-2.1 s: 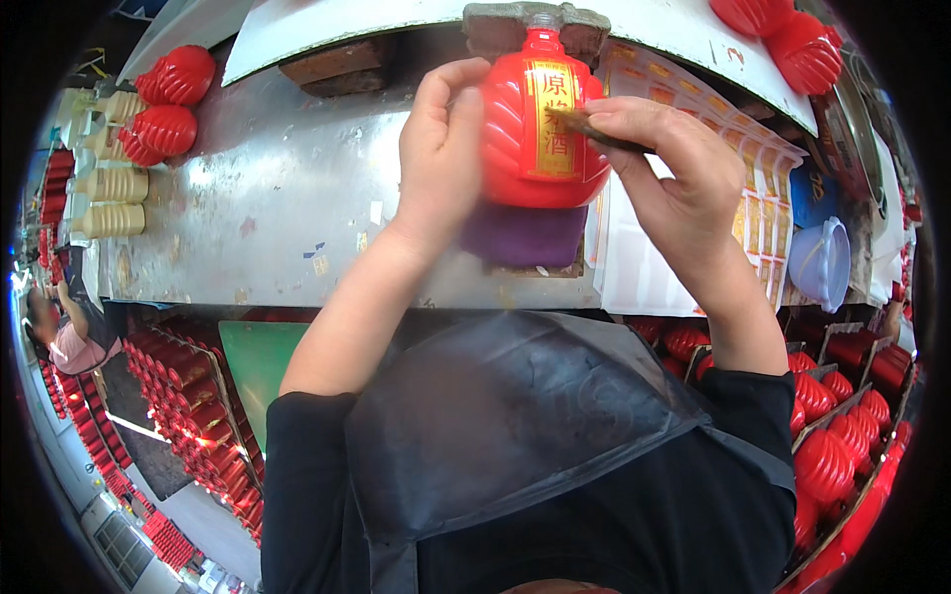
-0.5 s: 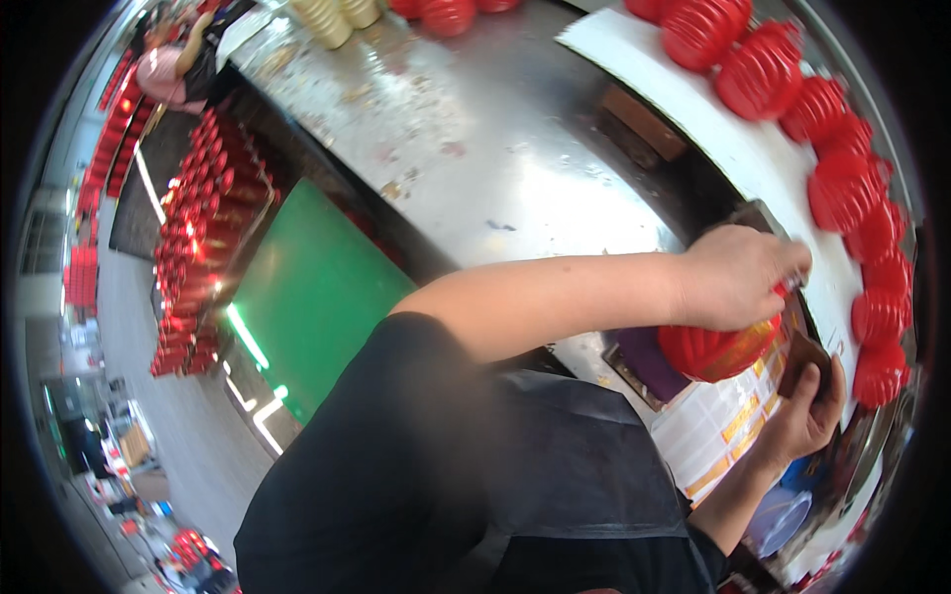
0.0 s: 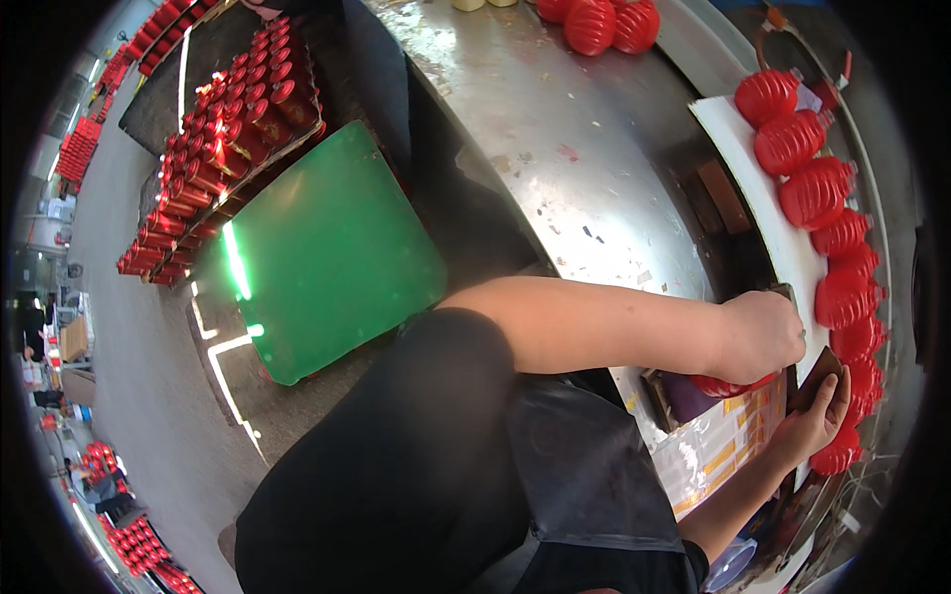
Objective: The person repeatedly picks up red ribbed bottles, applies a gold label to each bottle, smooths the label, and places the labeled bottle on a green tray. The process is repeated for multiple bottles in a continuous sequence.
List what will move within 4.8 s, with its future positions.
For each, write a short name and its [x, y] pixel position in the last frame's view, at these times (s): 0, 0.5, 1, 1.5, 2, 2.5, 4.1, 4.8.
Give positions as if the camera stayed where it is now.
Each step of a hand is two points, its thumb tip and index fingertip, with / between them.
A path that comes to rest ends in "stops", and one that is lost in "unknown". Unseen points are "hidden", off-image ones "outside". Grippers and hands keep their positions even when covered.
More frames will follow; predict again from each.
red ribbed bottle: [731, 380] [381, 158] [330, 171] stops
red ribbed bottle: [590, 25] [590, 25] [590, 25] [590, 25] [598, 44] [739, 319] [738, 350] [747, 355]
flat brown scraper: [819, 380] [797, 351] [789, 378] [773, 342] [740, 374] [697, 432] [750, 419] [748, 423]
gold label with Chinese characters: hidden hidden hidden hidden hidden hidden [785, 363] [758, 361]
left hand: [766, 362]/[768, 354] [364, 134]/[355, 140] [319, 164]/[314, 167] [469, 30]/[469, 20] [611, 29]/[606, 12] [786, 272]/[767, 248] [757, 345]/[756, 294] [757, 364]/[766, 302]
right hand: [833, 381]/[841, 367] [811, 342]/[815, 324] [798, 368]/[800, 357] [779, 347]/[796, 330] [749, 377]/[761, 353] [727, 365]/[759, 347] [769, 391]/[780, 378] [757, 384]/[773, 366]

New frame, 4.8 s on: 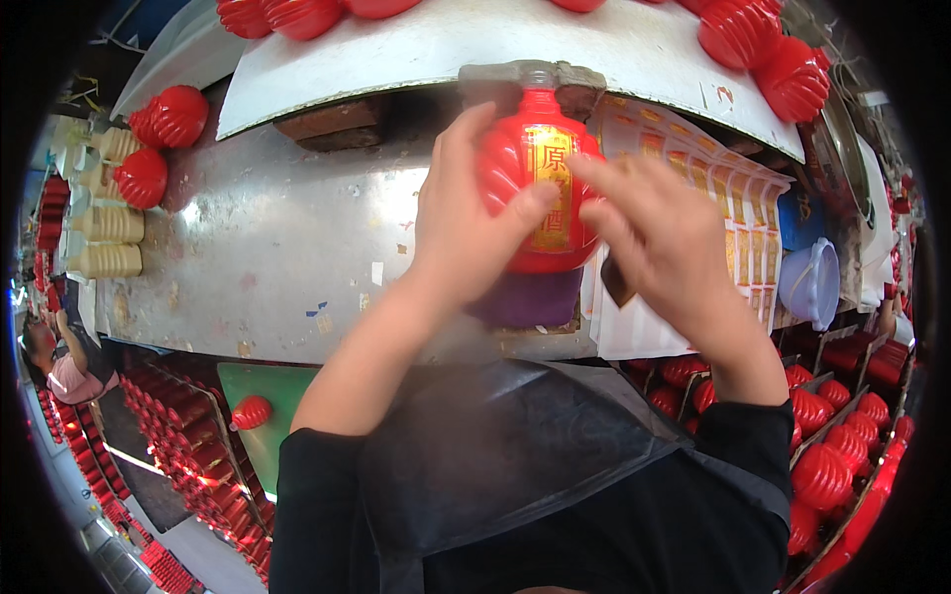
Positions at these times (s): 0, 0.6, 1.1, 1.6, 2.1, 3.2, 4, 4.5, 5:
flat brown scraper: [618, 278] [631, 239] [625, 263] [629, 262] [617, 260] [629, 242] [571, 131] [569, 129] [551, 264]
gold label with Chinese characters: [550, 189] [551, 184] [549, 181] [547, 174] [545, 168] [549, 181] [546, 183] [544, 180] [549, 170]
left hand: [556, 189]/[486, 111] [556, 218]/[494, 118] [549, 204]/[555, 141] [514, 169]/[509, 98] [536, 184]/[515, 106] [554, 213]/[504, 107] [552, 209]/[510, 110] [550, 203]/[508, 109] [497, 160]/[496, 106]
right hand: [578, 219]/[570, 174] [579, 160]/[550, 106] [564, 192]/[568, 112] [564, 189]/[565, 110] [553, 195]/[568, 106] [569, 175]/[548, 122] [579, 118]/[559, 81] [583, 114]/[568, 76] [579, 282]/[567, 276]

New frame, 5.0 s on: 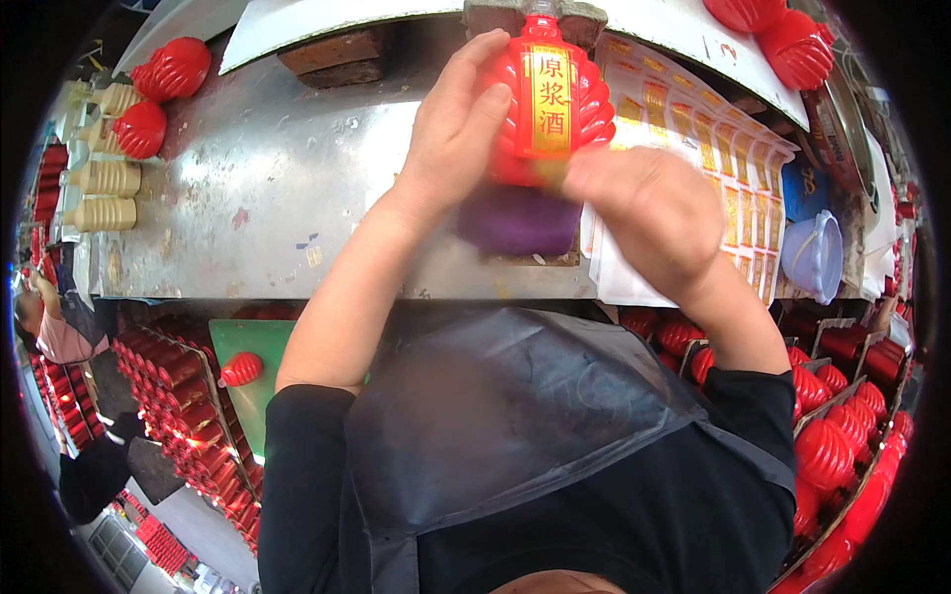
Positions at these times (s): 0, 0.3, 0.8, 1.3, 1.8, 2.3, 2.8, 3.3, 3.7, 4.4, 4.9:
red ribbed bottle: [547, 108] [548, 109] [547, 109] [546, 109] [539, 111] [544, 109] [547, 113] [548, 131] [551, 140] stops
flat brown scraper: [553, 174] [572, 189] [595, 209] [593, 208] [558, 97] [551, 173] [563, 37] [627, 173] [622, 188] [627, 194] [625, 117]
gold label with Chinese characters: [551, 98] [552, 98] [550, 97] [549, 98] [546, 101] [549, 99] [549, 110] [564, 144] [556, 162] [556, 165] [553, 153]
left hand: [499, 85]/[500, 37] [501, 88]/[491, 43] [551, 130]/[497, 56] [529, 134]/[491, 57] [532, 145]/[492, 57] [488, 113]/[496, 61] [537, 94]/[504, 43] [558, 71]/[532, 65] [565, 115]/[528, 72] [547, 102]/[525, 65] [535, 64]/[517, 54]
right hand: [582, 196]/[569, 183] [572, 203]/[556, 185] [555, 146]/[606, 87] [557, 148]/[606, 86] [579, 84]/[573, 47] [589, 208]/[573, 185] [578, 32]/[569, 2] [571, 109]/[590, 52] [579, 91]/[573, 73] [557, 113]/[570, 76] [613, 104]/[604, 76]

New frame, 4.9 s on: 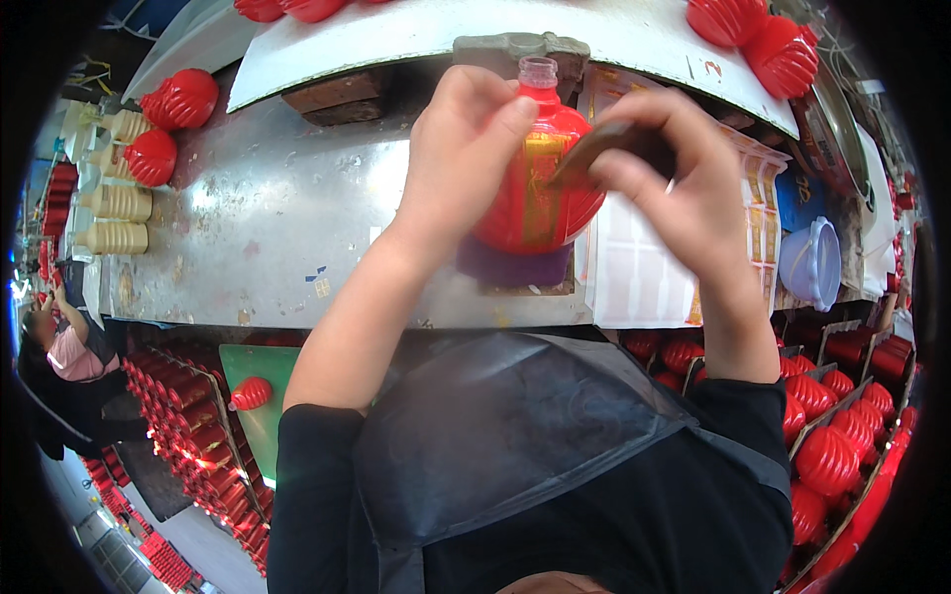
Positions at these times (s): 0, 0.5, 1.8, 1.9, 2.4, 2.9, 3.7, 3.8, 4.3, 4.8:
flat brown scraper: [606, 151] [556, 106] [575, 101] [574, 102] [550, 100] [568, 130] [590, 95] [585, 86] [568, 78] [582, 113]
gold label with Chinese characters: [542, 189] [544, 193] [543, 181] [544, 182] [547, 190] [534, 166] [540, 160] [537, 160] [540, 173] [532, 165]
left hand: [522, 103]/[505, 94] [496, 93]/[501, 90] [489, 80]/[495, 78] [488, 82]/[497, 80] [493, 93]/[497, 89] [514, 84]/[493, 73] [515, 74]/[504, 76] [513, 78]/[502, 79] [513, 86]/[500, 87] [535, 89]/[501, 82]
right hand: [594, 140]/[585, 114] [571, 105]/[564, 61] [585, 118]/[578, 77] [576, 111]/[564, 70] [560, 99]/[550, 63] [593, 152]/[585, 148] [593, 99]/[599, 69] [591, 78]/[596, 47] [571, 77]/[572, 45] [596, 144]/[597, 131]

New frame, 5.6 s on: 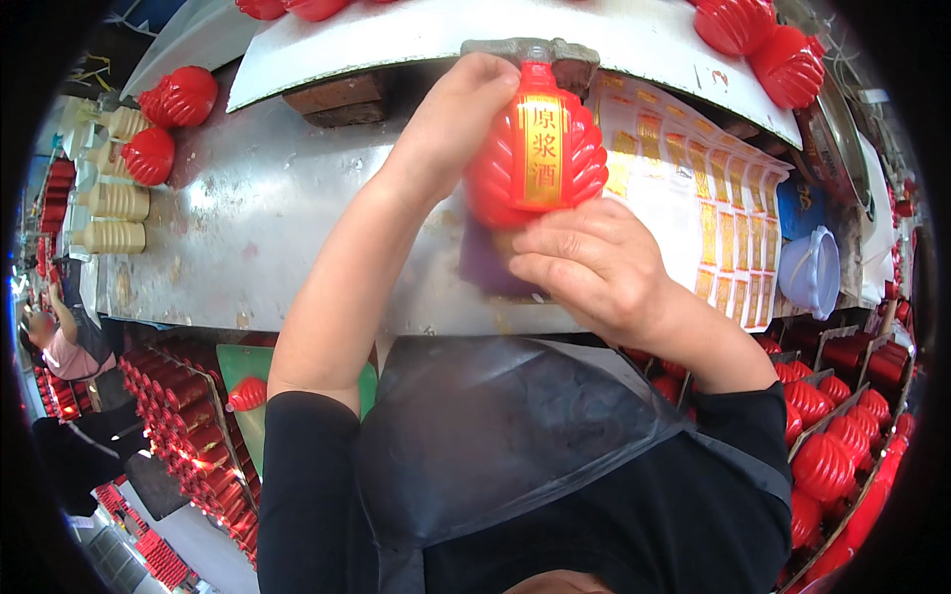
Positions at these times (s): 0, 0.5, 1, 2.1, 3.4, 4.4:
red ribbed bottle: [539, 151] [531, 188] [582, 182] [270, 432] hidden [268, 425]
red ribbed bottle: [147, 154] [147, 154] [147, 154] [147, 154] [158, 154] [293, 191]
flat brown scraper: [511, 247] [584, 163] [668, 171] [636, 55] [621, 139] [549, 306]
gold label with Chinese characters: [542, 148] [554, 212] hidden hidden hidden hidden
left hand: [517, 71]/[518, 76] [548, 109]/[543, 77] [594, 154]/[563, 148] [261, 437]/[269, 443] [137, 143]/[118, 151] [206, 137]/[201, 142]
right hand: [552, 252]/[537, 233] [594, 151]/[602, 116] [664, 166]/[675, 130] [626, 31]/[609, 21] [625, 121]/[622, 94] [501, 237]/[507, 192]

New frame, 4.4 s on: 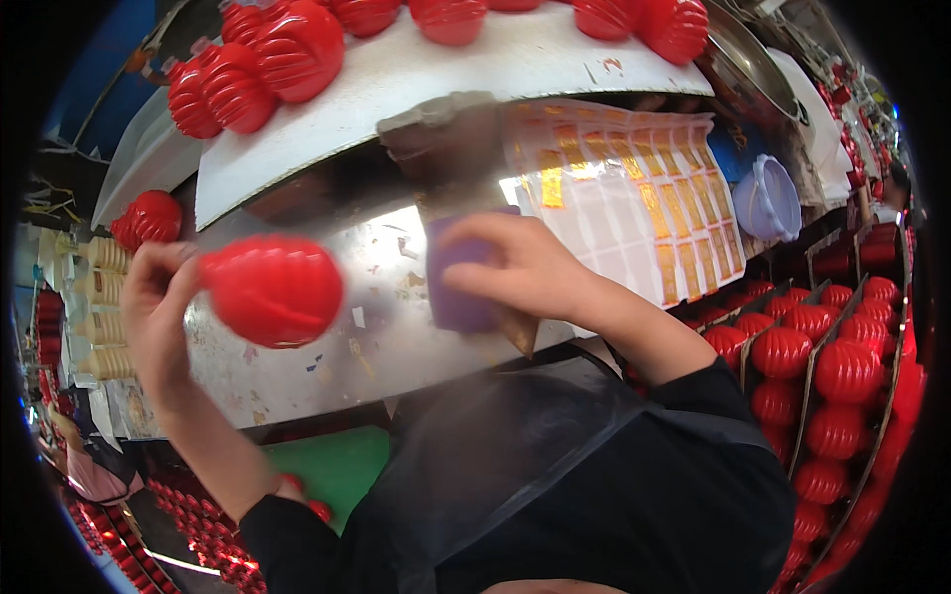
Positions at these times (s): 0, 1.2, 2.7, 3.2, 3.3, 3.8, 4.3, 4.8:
red ribbed bottle: [273, 291] [458, 195] [473, 203] [474, 204] [475, 199] [472, 194] stops
flat brown scraper: [519, 328] [603, 347] [537, 224] [553, 224] [566, 223] [556, 264] [551, 260] [548, 261]
gold label with Chinese characters: hidden [593, 290] [476, 195] [471, 191] [468, 190] stops
left hand: [186, 260]/[183, 264] [410, 176]/[409, 157] [488, 233]/[413, 162] [477, 223]/[415, 158] [456, 211]/[419, 150] [466, 219]/[471, 170] [444, 204]/[420, 146] [468, 214]/[421, 148]
right hand: [456, 283]/[453, 242] [603, 339]/[598, 317] [486, 182]/[457, 151] [490, 170]/[459, 125] [501, 163]/[479, 117] [491, 211]/[484, 129] [482, 211]/[483, 129] [483, 206]/[484, 130]

